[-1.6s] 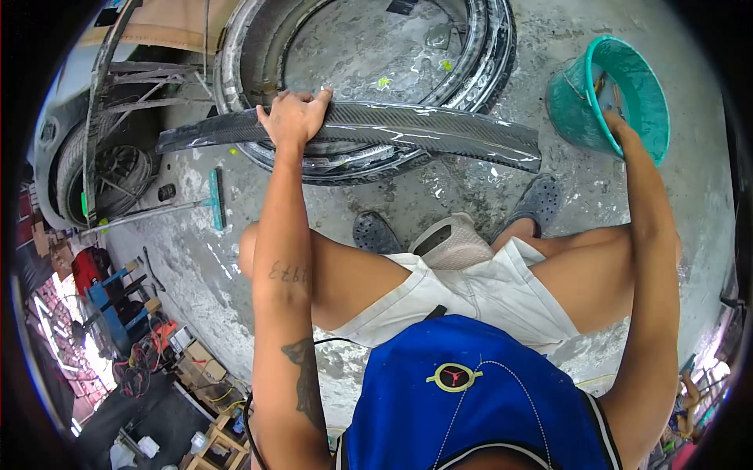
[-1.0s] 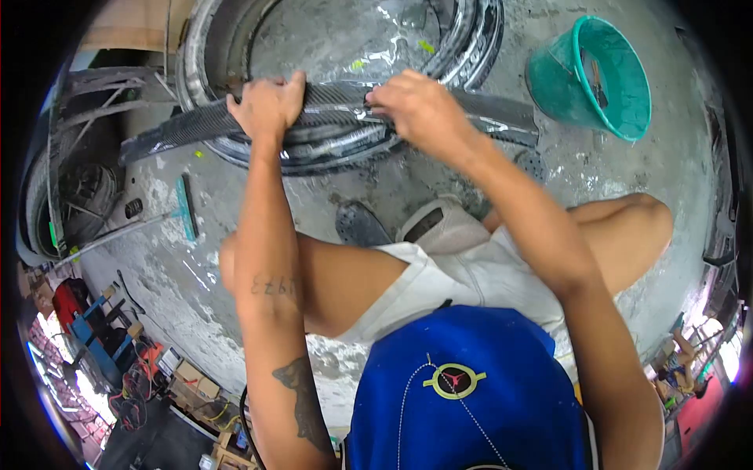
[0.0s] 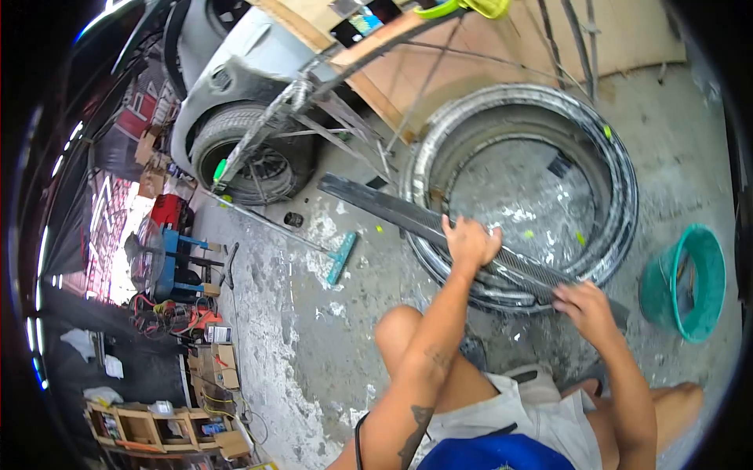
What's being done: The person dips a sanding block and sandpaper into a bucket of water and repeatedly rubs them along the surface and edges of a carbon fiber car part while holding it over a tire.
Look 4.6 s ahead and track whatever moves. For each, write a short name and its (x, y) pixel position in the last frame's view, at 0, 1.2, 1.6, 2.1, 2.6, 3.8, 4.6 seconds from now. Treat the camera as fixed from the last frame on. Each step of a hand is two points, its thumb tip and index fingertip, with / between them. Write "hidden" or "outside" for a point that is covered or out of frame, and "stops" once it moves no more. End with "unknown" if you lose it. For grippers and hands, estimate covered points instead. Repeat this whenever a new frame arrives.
red sanding block wrapped in black sandpaper: (564, 295) (602, 309) (610, 316) (614, 316) (612, 324) (604, 310) (587, 285)
right hand: (559, 304)/(560, 291) (597, 314)/(599, 306) (611, 318)/(611, 312) (606, 314)/(608, 310) (616, 331)/(614, 320) (606, 318)/(605, 310) (586, 291)/(586, 285)

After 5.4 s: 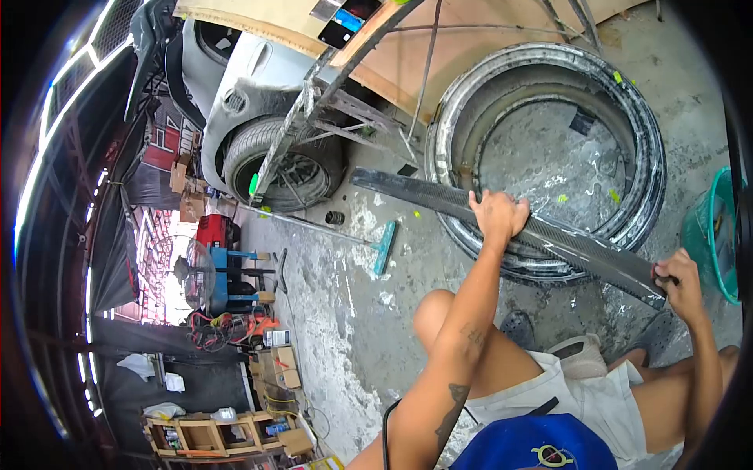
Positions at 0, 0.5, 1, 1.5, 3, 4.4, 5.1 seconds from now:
long curved carbon fiber car part: (525, 226) (524, 229) (537, 228) (541, 229) (528, 236) (522, 224) (523, 225)
red sanding block wrapped in black sandpaper: (660, 274) (658, 265) (660, 264) (651, 261) (645, 262) (643, 274) (639, 263)
right hand: (662, 280)/(662, 270) (658, 272)/(659, 266) (658, 267)/(655, 256) (653, 267)/(651, 256) (648, 266)/(643, 254) (644, 277)/(645, 273) (641, 265)/(637, 258)

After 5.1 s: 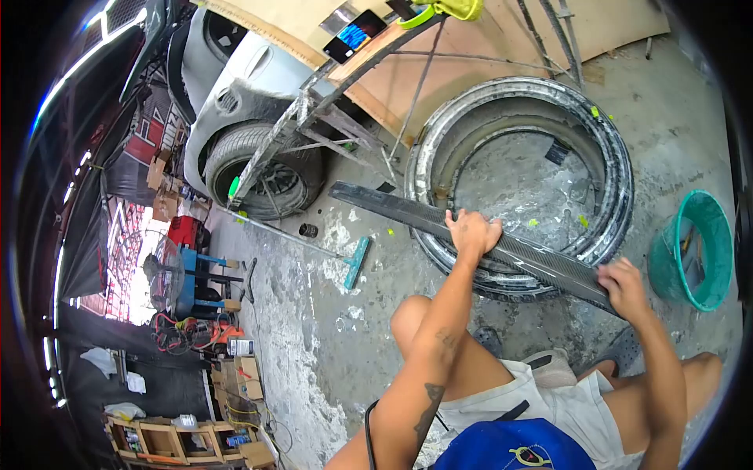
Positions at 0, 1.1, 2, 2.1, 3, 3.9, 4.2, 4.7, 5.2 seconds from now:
long curved carbon fiber car part: (495, 243) (510, 249) (514, 249) (513, 250) (513, 252) (531, 242) (530, 243) (524, 241) (523, 240)
red sanding block wrapped in black sandpaper: (605, 276) (605, 280) (617, 299) (633, 309) (649, 305) (649, 265) (610, 250) (647, 241) (676, 233)
left hand: (496, 219)/(485, 222) (494, 218)/(481, 213) (495, 218)/(480, 211) (496, 219)/(481, 212) (498, 219)/(482, 214) (525, 214)/(505, 219) (525, 216)/(504, 220) (522, 218)/(504, 226) (521, 219)/(503, 226)
right hand: (607, 278)/(603, 271) (600, 285)/(599, 276) (616, 301)/(616, 293) (633, 309)/(633, 303) (659, 290)/(652, 286) (637, 264)/(637, 254) (610, 253)/(610, 244) (677, 271)/(678, 274) (673, 232)/(677, 221)

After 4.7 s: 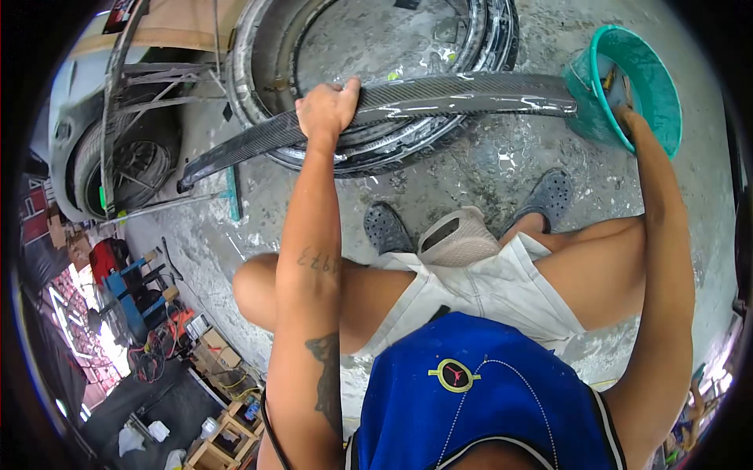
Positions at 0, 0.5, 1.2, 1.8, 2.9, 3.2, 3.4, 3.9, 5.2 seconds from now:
red sanding block wrapped in black sandpaper: (549, 72) (596, 66) (415, 90) (525, 90) (442, 98) (557, 102) (440, 97) (462, 91) (564, 104)
right hand: (602, 112)/(604, 115) (591, 64)/(593, 53) (416, 91)/(409, 87) (525, 84)/(519, 79) (448, 105)/(439, 92) (545, 98)/(539, 90) (440, 100)/(434, 92) (467, 90)/(463, 84) (568, 102)/(561, 97)

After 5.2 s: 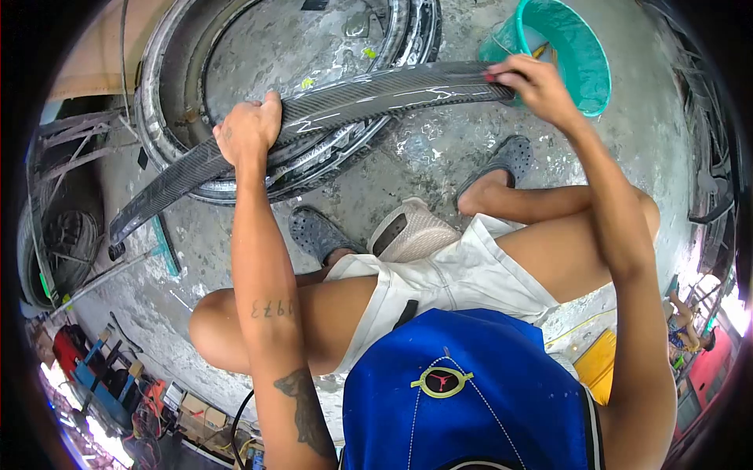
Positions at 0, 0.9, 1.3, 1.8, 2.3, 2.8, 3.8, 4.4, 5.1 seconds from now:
red sanding block wrapped in black sandpaper: (498, 76) (444, 79) (368, 91) (384, 90) (409, 85) (424, 76) (445, 74) (419, 71) (414, 78)
right hand: (502, 73)/(494, 70) (449, 80)/(442, 74) (371, 93)/(364, 87) (394, 93)/(380, 85) (415, 81)/(404, 77) (428, 77)/(422, 70) (449, 69)/(439, 68) (413, 65)/(410, 61) (415, 73)/(415, 71)

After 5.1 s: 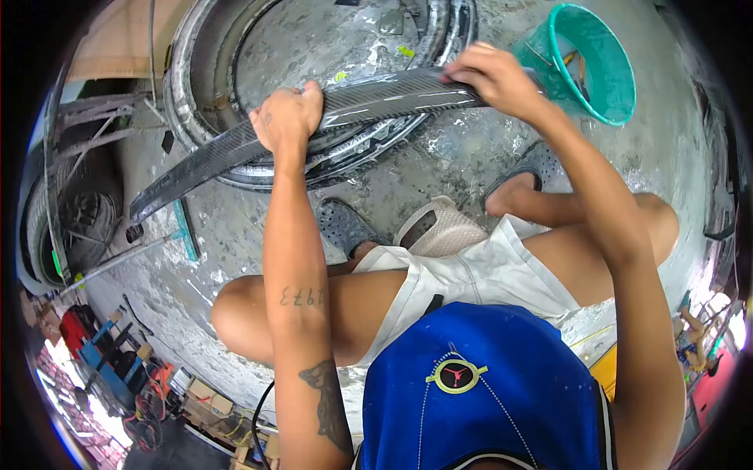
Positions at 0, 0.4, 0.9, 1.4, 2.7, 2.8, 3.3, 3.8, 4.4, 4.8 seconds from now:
red sanding block wrapped in black sandpaper: (455, 76) (410, 81) (478, 66) (509, 67) (464, 79) (510, 80) (479, 79) (509, 81) (461, 75) (514, 78)
right hand: (457, 72)/(457, 70) (413, 78)/(409, 75) (480, 58)/(477, 56) (502, 61)/(498, 59) (464, 84)/(457, 75) (509, 80)/(506, 73) (481, 79)/(476, 75) (505, 77)/(503, 72) (457, 70)/(454, 63) (511, 72)/(507, 68)

